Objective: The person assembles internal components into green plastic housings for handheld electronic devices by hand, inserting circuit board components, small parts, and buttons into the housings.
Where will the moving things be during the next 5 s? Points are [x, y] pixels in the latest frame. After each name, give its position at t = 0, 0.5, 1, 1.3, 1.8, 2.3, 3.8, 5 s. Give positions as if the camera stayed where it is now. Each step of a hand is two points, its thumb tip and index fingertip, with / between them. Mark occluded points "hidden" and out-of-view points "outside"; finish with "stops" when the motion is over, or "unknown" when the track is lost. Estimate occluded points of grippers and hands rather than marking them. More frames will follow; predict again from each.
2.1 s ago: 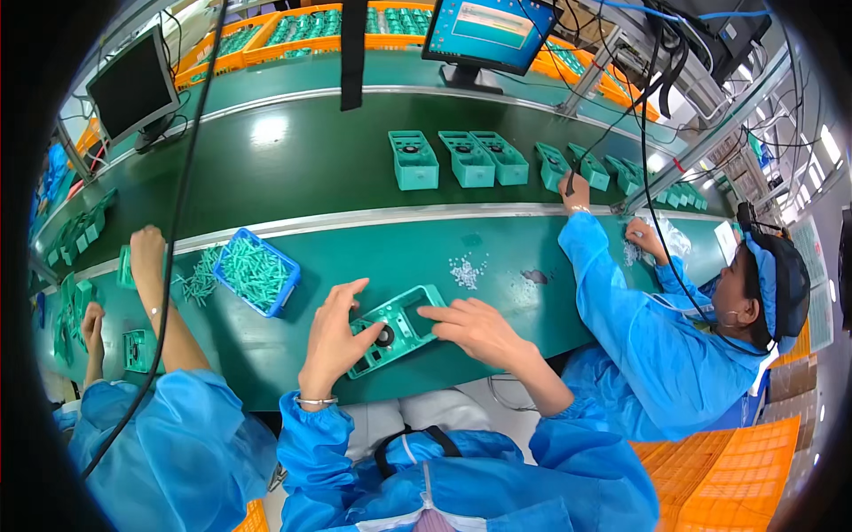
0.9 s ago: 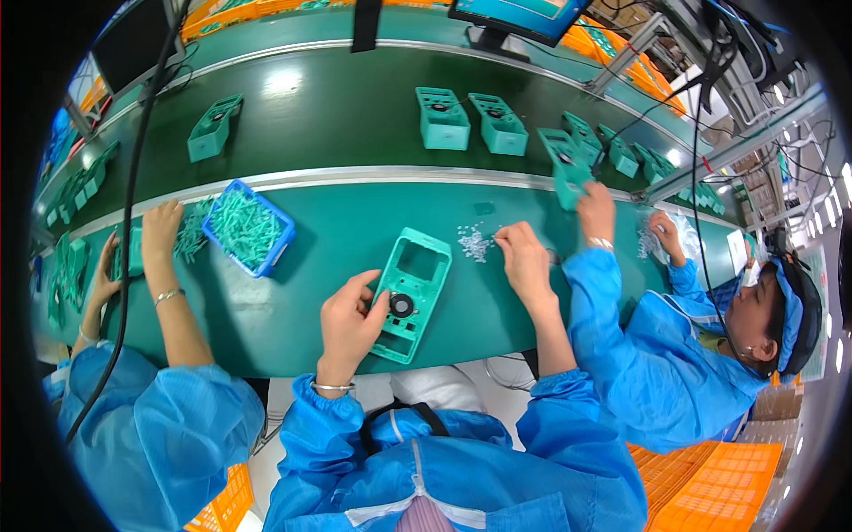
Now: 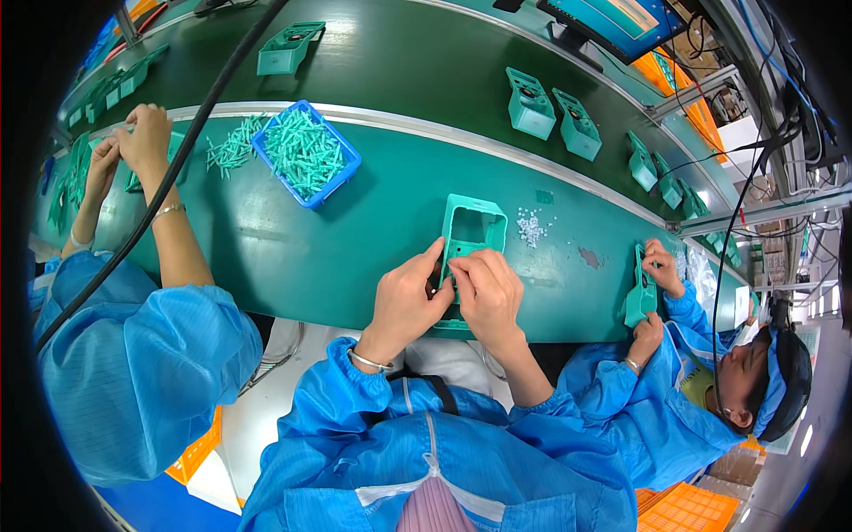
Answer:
green plastic housing with black round component: [470, 258] [469, 258] [470, 264] [462, 264] [459, 259] [465, 256] [478, 267] [506, 90]
left hand: [446, 282]/[442, 237] [451, 282]/[442, 241] [444, 279]/[446, 236] [437, 281]/[435, 234] [432, 276]/[427, 228] [434, 304]/[416, 245] [445, 286]/[470, 223] [483, 112]/[444, 67]
right hand: [455, 268]/[458, 264] [453, 282]/[453, 266] [526, 266]/[522, 245] [552, 250]/[553, 246] [537, 242]/[538, 239] [520, 279]/[523, 278] [513, 279]/[514, 263] [533, 294]/[539, 279]

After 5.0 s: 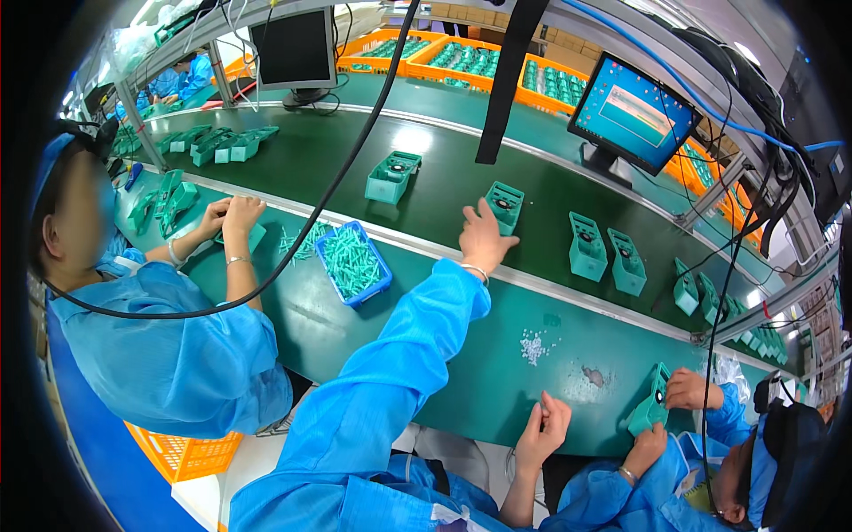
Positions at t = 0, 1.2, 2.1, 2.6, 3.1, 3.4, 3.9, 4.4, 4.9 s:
green plastic housing with black round component: [393, 177] [393, 177] [455, 223] [443, 373] [458, 367] [458, 348] [448, 350] [441, 354] [424, 360]
left hand: [512, 240]/[479, 199] [500, 340]/[506, 333] [455, 304]/[462, 297] [437, 382]/[462, 333] [430, 384]/[441, 328] [429, 376]/[432, 314] [424, 385]/[424, 320] [459, 406]/[424, 343] [430, 389]/[419, 348]
right hand: [537, 406]/[544, 393] [518, 335]/[520, 312] [489, 291]/[505, 274] [494, 403]/[485, 380] [561, 362]/[563, 353] [562, 350]/[563, 346] [563, 345]/[564, 344] [461, 375]/[462, 371] [444, 364]/[443, 360]

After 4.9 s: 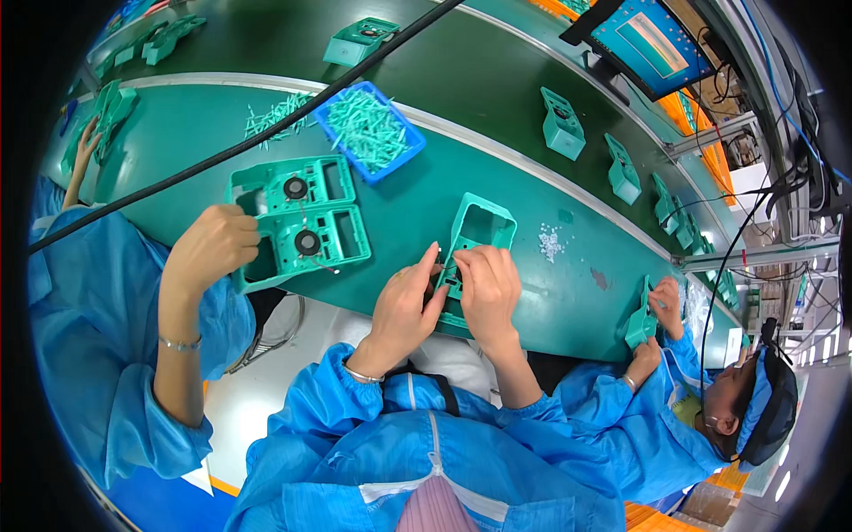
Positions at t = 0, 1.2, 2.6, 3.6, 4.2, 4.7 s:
green plastic housing with black round component: [475, 261] [477, 263] [494, 272] [499, 286] stops
left hand: [442, 290]/[433, 243] [433, 285]/[423, 234] [462, 295]/[464, 282] [476, 325]/[485, 264] stops
right hand: [460, 261]/[461, 256] [555, 268]/[557, 261] [528, 275]/[529, 273] [518, 268]/[519, 268] [517, 269]/[516, 267] [511, 287]/[508, 272]

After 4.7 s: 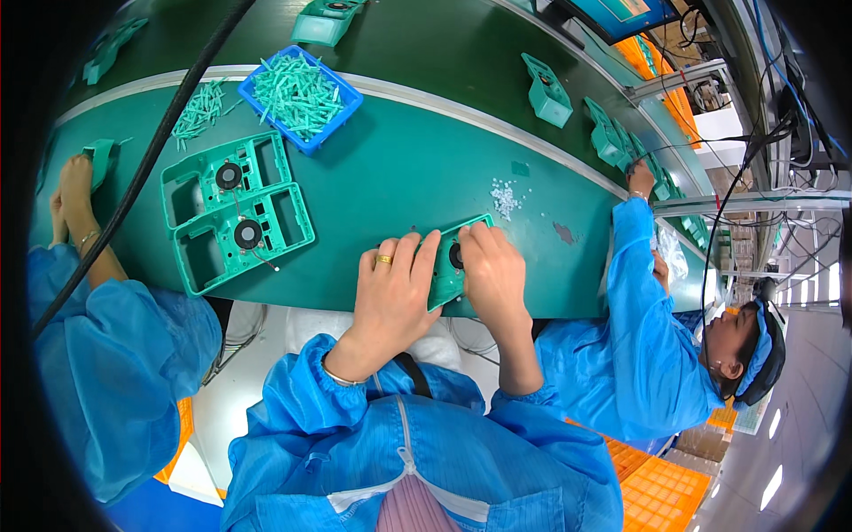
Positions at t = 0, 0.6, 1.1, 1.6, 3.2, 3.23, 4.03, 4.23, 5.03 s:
green plastic housing with black round component: [449, 261] [448, 263] [437, 233] [500, 125] [610, 281] stops
green plastic housing with black round component: [245, 239] [245, 239] [245, 239] [245, 239] [361, 244] [361, 245] [355, 239] [350, 237] [377, 242]
small green plastic stick: hidden hidden hidden hidden [350, 99] [361, 109] [397, 283] [407, 271] [393, 229]
left hand: [431, 299]/[435, 235] [427, 294]/[432, 234] [407, 304]/[385, 226] [242, 297]/[228, 268] [311, 275]/[319, 268] [311, 274]/[318, 265] [323, 215]/[348, 203] [306, 236]/[297, 202] [359, 240]/[359, 211]
right hand: [469, 253]/[463, 238] [493, 253]/[485, 235] [392, 336]/[404, 284] [484, 189]/[517, 158] [359, 96]/[363, 93] [370, 105]/[373, 102] [403, 285]/[406, 281] [407, 279]/[411, 274] [403, 234]/[403, 224]

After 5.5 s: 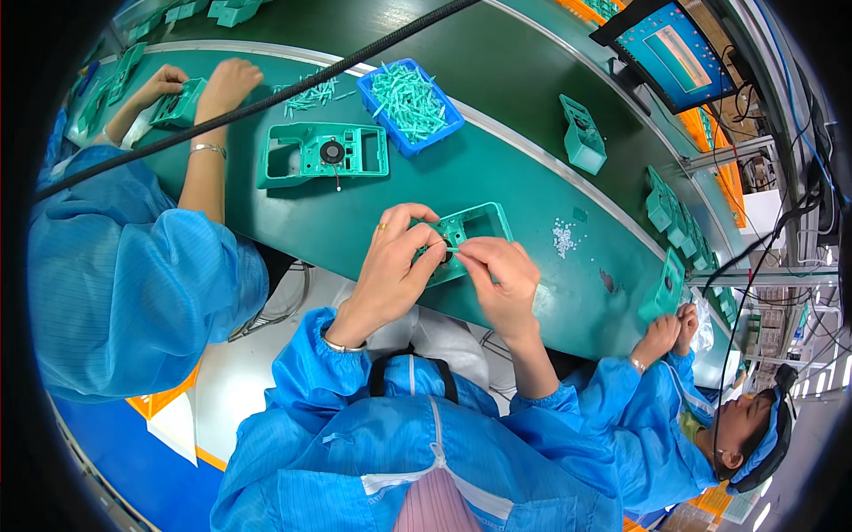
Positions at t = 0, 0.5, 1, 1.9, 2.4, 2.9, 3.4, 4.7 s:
small green plastic stick: [451, 250] [449, 227] [459, 219] [458, 218] [465, 210] stops
left hand: [442, 252]/[434, 251] [432, 237]/[429, 210] [448, 229]/[450, 217] [450, 229]/[451, 219] [451, 221]/[455, 209] stops
right hand: [461, 254]/[465, 247] [458, 232]/[461, 226] [475, 225]/[472, 217] [475, 227]/[472, 221] [468, 212]/[477, 208] [476, 214]/[479, 207] [475, 212]/[479, 206] [467, 210]/[476, 208]

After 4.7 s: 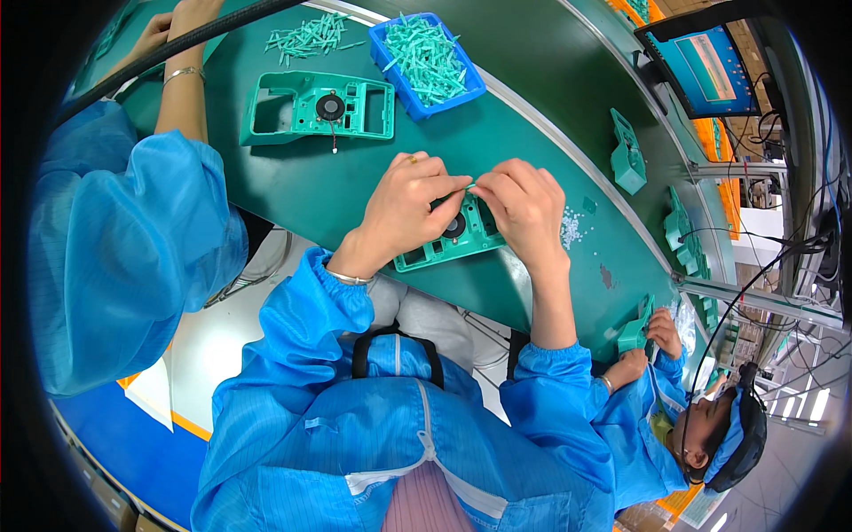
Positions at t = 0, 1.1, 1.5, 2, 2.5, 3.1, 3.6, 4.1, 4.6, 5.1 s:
right hand: [475, 188]/[487, 187] [496, 186]/[494, 177] [494, 182]/[493, 175] [494, 181]/[494, 171] [495, 177]/[495, 171] [494, 182]/[493, 173] [496, 178]/[494, 170] [495, 178]/[493, 172] [472, 187]/[468, 175] [472, 180]/[466, 167]

